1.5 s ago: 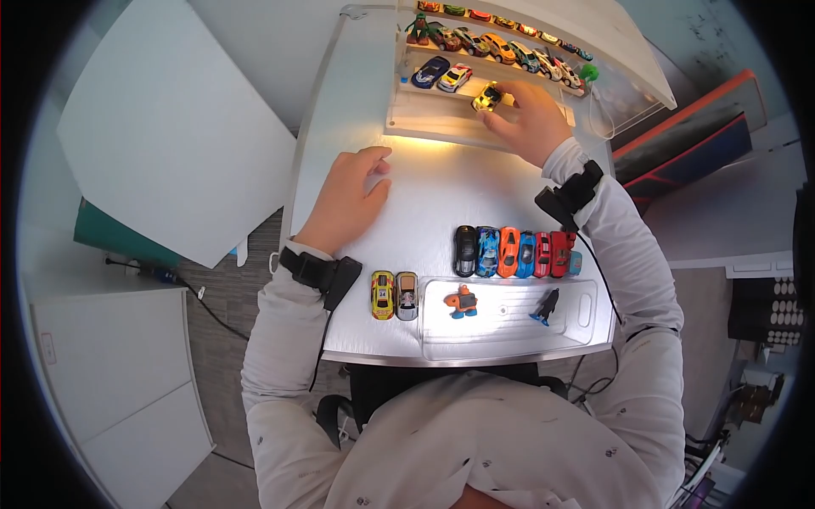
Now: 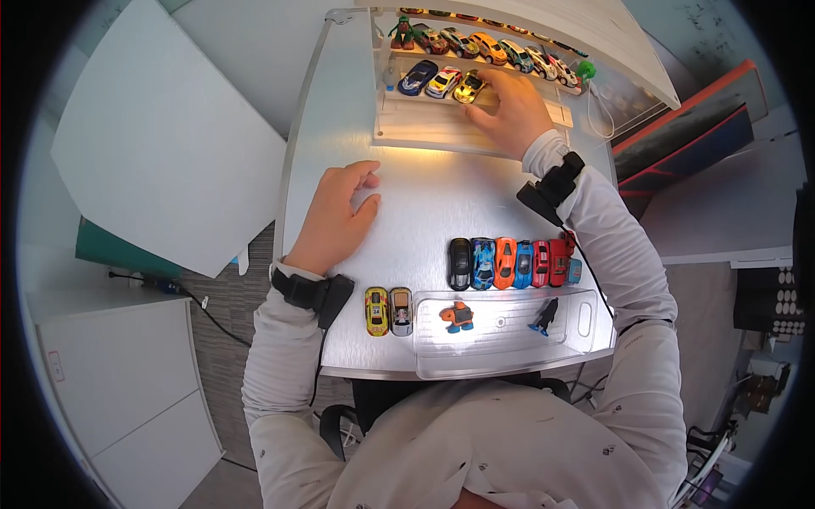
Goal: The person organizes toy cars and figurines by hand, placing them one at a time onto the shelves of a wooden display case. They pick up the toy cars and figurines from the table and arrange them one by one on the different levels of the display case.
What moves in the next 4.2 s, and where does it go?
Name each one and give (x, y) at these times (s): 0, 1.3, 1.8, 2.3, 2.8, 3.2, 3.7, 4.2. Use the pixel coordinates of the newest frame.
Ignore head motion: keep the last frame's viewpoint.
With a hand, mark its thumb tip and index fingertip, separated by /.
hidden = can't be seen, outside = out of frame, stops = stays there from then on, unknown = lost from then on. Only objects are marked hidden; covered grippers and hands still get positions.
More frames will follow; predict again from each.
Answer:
left hand: (371, 202)/(374, 167) (373, 201)/(375, 167) (372, 200)/(374, 167) (373, 201)/(375, 168) (372, 202)/(375, 167) (372, 202)/(375, 167) (374, 201)/(375, 167) (349, 247)/(354, 219)
right hand: (468, 105)/(483, 74) (470, 103)/(485, 74) (470, 105)/(486, 73) (473, 106)/(486, 74) (480, 110)/(493, 78) (511, 139)/(517, 110) (587, 270)/(587, 245) (611, 270)/(610, 255)

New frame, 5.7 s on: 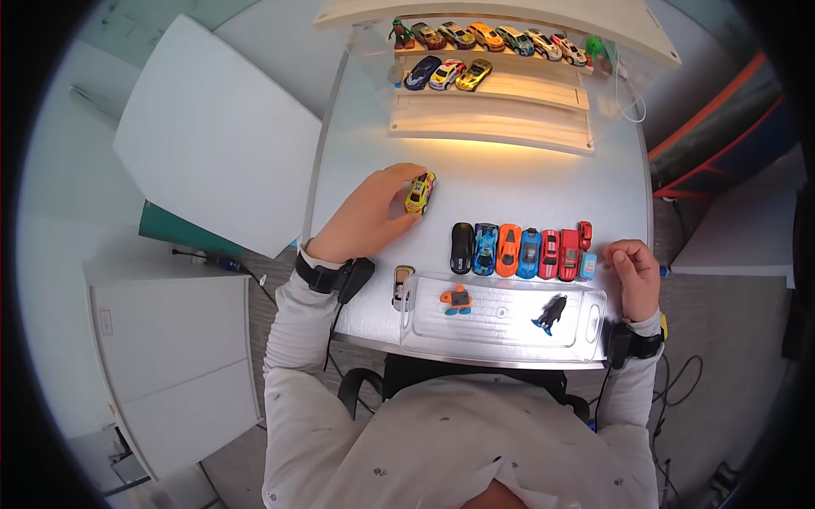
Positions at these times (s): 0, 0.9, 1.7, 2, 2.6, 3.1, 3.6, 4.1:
yellow toy race car with red decals: (419, 192) (472, 161) (468, 169) (468, 168) (470, 162) (475, 163) (477, 161) (495, 123)
left hand: (412, 218)/(422, 169) (464, 186)/(471, 143) (448, 131)/(460, 81) stops
right hand: (617, 253)/(610, 252) (555, 212)/(547, 181) (473, 188)/(472, 152) (471, 190)/(472, 148) (470, 181)/(479, 146) (477, 184)/(485, 149) (480, 182)/(486, 150) (498, 144)/(508, 114)

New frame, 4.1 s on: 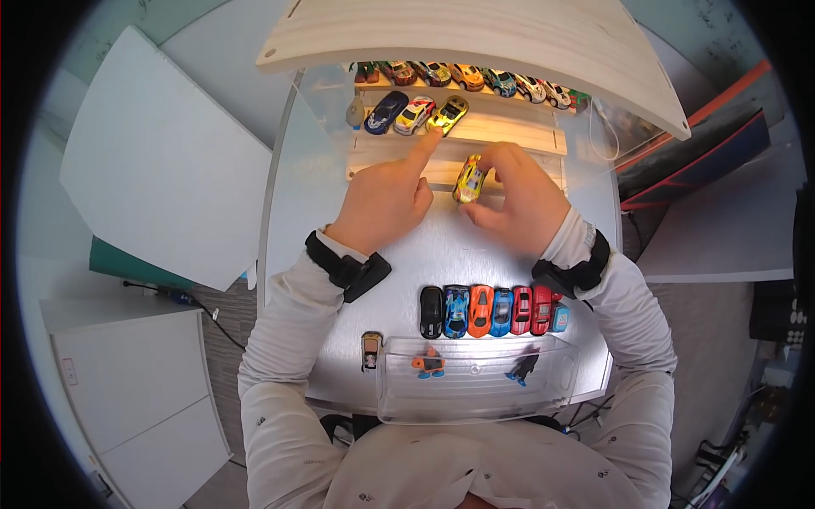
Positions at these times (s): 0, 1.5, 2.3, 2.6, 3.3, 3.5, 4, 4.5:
yellow toy race car with red decals: (470, 179) (475, 121) stops
left hand: (419, 182)/(433, 129) (417, 182)/(427, 129) (417, 182)/(428, 127) (418, 183)/(428, 127) (417, 184)/(427, 128) (417, 183)/(425, 140) (420, 286)/(420, 265) (434, 317)/(437, 292)
right hand: (473, 204)/(484, 169) (473, 143)/(491, 112) (472, 142)/(490, 112) (473, 141)/(493, 111) (486, 155)/(499, 119) (508, 200)/(513, 164) (546, 288)/(544, 270) (559, 285)/(551, 273)

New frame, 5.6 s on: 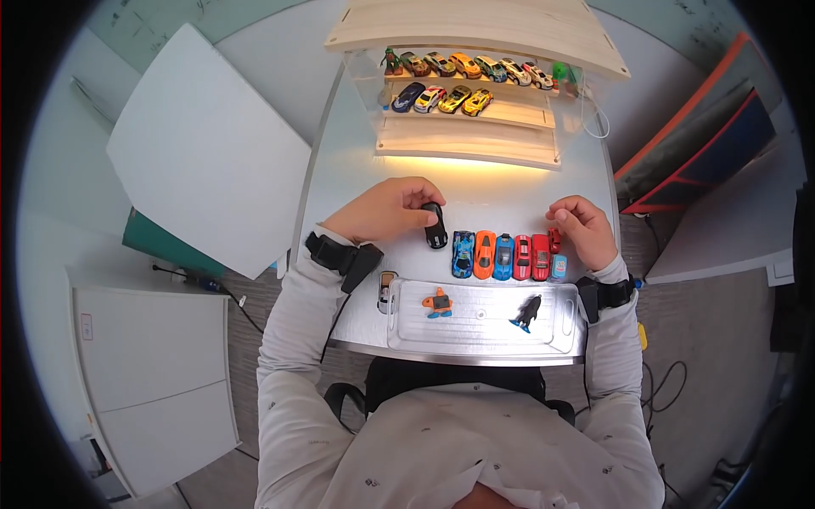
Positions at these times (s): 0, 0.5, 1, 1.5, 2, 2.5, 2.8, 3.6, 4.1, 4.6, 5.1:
black toy sports car: (434, 225) (446, 200) (462, 184) (484, 141) (500, 109) stops
left hand: (433, 221)/(443, 206) (440, 183)/(448, 169) (461, 163)/(466, 150) (448, 157)/(446, 143) (436, 184)/(439, 168) (436, 185)/(440, 170) (436, 186)/(439, 170) (435, 185)/(439, 171) (433, 185)/(438, 172) (407, 209)/(410, 196) (383, 282)/(398, 264)
right hand: (557, 213)/(552, 211) (531, 234)/(528, 200) (471, 215)/(476, 163) (481, 168)/(497, 131) (493, 122)/(515, 102) (492, 119)/(512, 100) (494, 118)/(515, 102) (495, 120)/(516, 103) (501, 125)/(519, 104) (527, 177)/(542, 158) (561, 219)/(565, 205)

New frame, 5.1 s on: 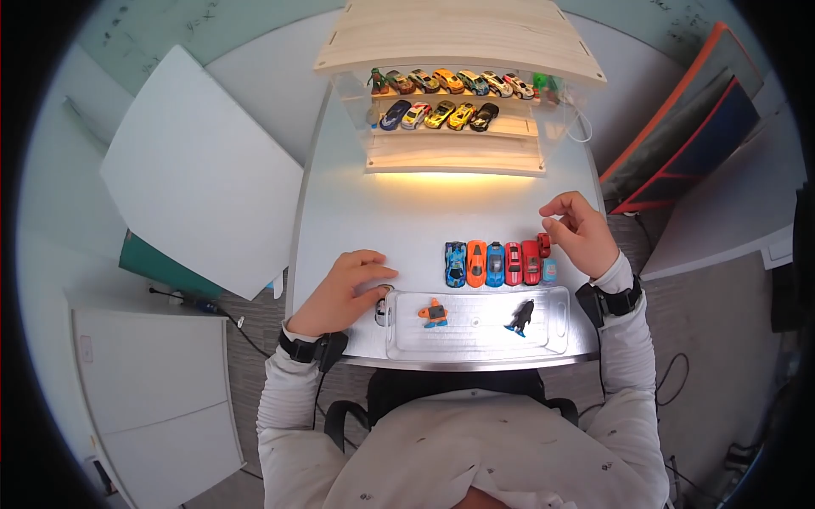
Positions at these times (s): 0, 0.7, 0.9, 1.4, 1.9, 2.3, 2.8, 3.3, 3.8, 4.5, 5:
silver toy pickup truck: (382, 308) (383, 300) (382, 295) (380, 325) (381, 346) (370, 333) (400, 223) (497, 176) (492, 189) (490, 200) (499, 168)
left hand: (379, 296)/(393, 277) (380, 298)/(381, 277) (376, 291)/(379, 272) (378, 339)/(382, 304) (386, 366)/(387, 329) (373, 355)/(376, 316) (402, 252)/(405, 207) (495, 202)/(505, 163) (491, 213)/(492, 180) (481, 220)/(496, 184) (445, 221)/(449, 192)
right hand: (548, 224)/(551, 211) (564, 222)/(562, 211) (565, 221)/(563, 212) (564, 225)/(563, 212) (562, 224)/(561, 212) (561, 224)/(560, 214) (559, 224)/(557, 218) (545, 223)/(543, 202) (502, 207)/(506, 178) (493, 216)/(501, 185) (498, 181)/(509, 159)

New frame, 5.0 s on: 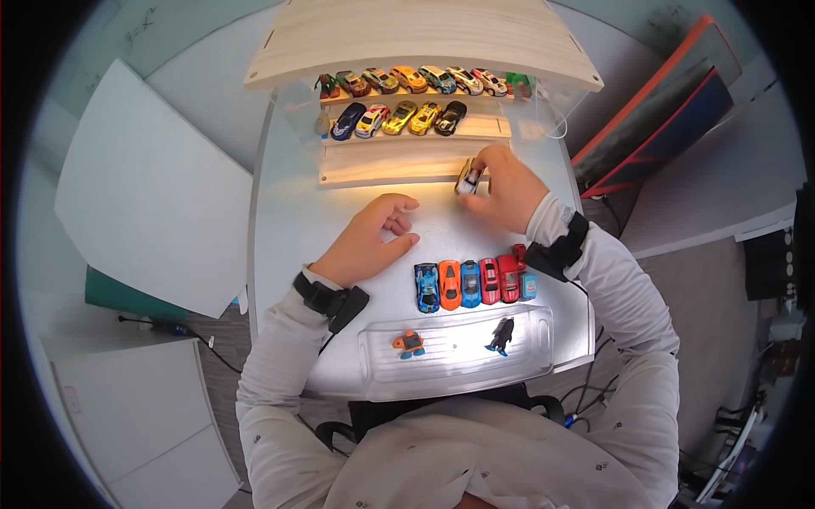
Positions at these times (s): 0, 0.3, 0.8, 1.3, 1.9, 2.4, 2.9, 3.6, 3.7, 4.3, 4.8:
silver toy pickup truck: (469, 177) (479, 130) (475, 120) stops
left hand: (412, 242)/(415, 210) (411, 242)/(415, 213) (410, 241)/(413, 217) (410, 241)/(413, 218) (410, 241)/(413, 219) (410, 241)/(413, 218) (410, 241)/(413, 218) (408, 243)/(411, 224) (408, 251)/(411, 232) (406, 270)/(403, 263) (407, 271)/(399, 266)
right hand: (469, 194)/(481, 167) (474, 145)/(492, 123) (469, 134)/(485, 113) (470, 132)/(484, 110) (468, 131)/(482, 108) (468, 132)/(482, 109) (480, 146)/(490, 117) (535, 237)/(534, 233) (536, 233)/(533, 232) (539, 224)/(536, 227) (535, 230)/(533, 230)

